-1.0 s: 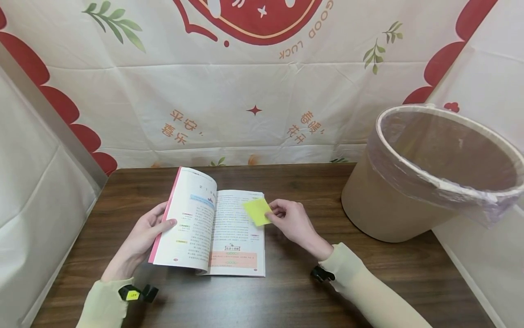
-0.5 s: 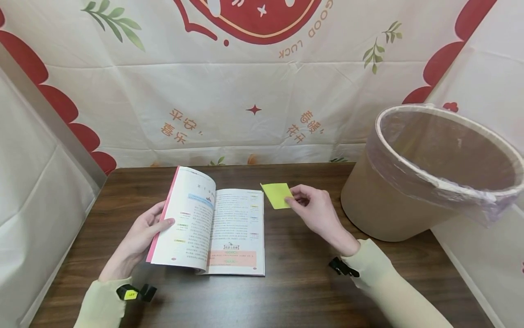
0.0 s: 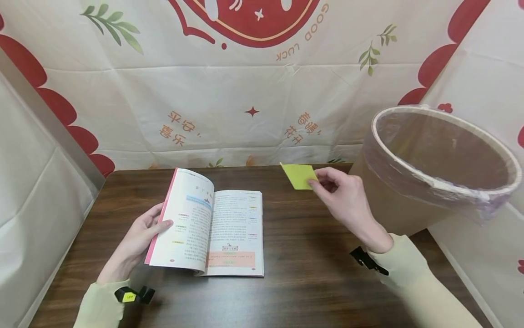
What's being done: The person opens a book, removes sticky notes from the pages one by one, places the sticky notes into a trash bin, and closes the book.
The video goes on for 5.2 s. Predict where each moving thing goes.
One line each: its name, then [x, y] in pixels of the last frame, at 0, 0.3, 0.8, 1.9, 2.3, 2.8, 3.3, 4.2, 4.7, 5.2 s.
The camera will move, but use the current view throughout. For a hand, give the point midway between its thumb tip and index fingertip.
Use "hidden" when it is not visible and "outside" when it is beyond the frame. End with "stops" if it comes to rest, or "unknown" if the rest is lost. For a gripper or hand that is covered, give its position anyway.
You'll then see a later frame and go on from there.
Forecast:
yellow sticky note: [300, 176] [321, 163] [359, 146] [431, 132] [428, 144] [425, 154] hidden hidden hidden hidden
right hand: [319, 180] [342, 168] [383, 151] [457, 137] [454, 147] [448, 154] [443, 155] [396, 146] [350, 166] [303, 189]

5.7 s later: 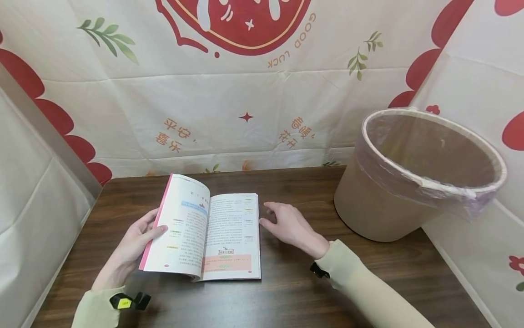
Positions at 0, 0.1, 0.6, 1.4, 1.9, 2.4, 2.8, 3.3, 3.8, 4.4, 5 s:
pink and white paperback book: [204, 231] [204, 230] [202, 230] [225, 230] [226, 230] [223, 229] [217, 228] [207, 227] [200, 227] stops
left hand: [176, 217] [175, 218] [173, 218] [188, 220] [190, 219] [189, 221] stops
right hand: [271, 211] [268, 213] [263, 225] [277, 212] [274, 207] [263, 201] [253, 199] [236, 195] [216, 196] [197, 202] [191, 209]

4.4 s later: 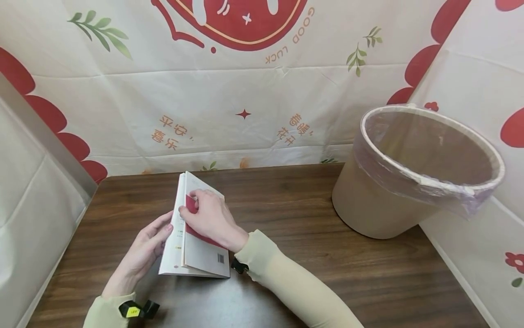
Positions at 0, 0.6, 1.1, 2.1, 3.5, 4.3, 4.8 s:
pink and white paperback book: [196, 227] [197, 228] [201, 230] [221, 234] [235, 237] [239, 237] [240, 237]
left hand: [183, 220] [182, 221] [186, 223] [204, 232] [218, 239] [222, 238] [223, 232]
right hand: [194, 201] [188, 207] [220, 216] [252, 227] [267, 224] [272, 218] [274, 216]

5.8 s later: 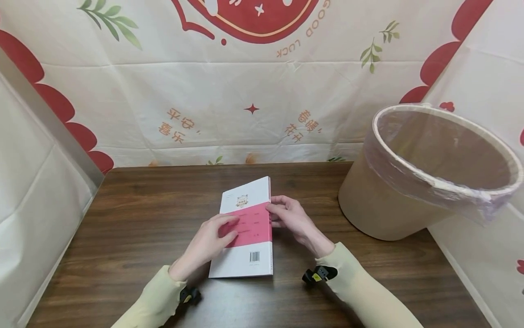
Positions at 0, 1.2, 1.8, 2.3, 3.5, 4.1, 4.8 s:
pink and white paperback book: [245, 228] [235, 226] [230, 225] [219, 220] [235, 213] [242, 217] [247, 223]
left hand: [247, 225] [250, 212] [249, 210] [232, 204] [220, 200] [223, 205] [230, 215]
right hand: [275, 203] [263, 197] [253, 196] [257, 201] [270, 209] [278, 210] [280, 213]

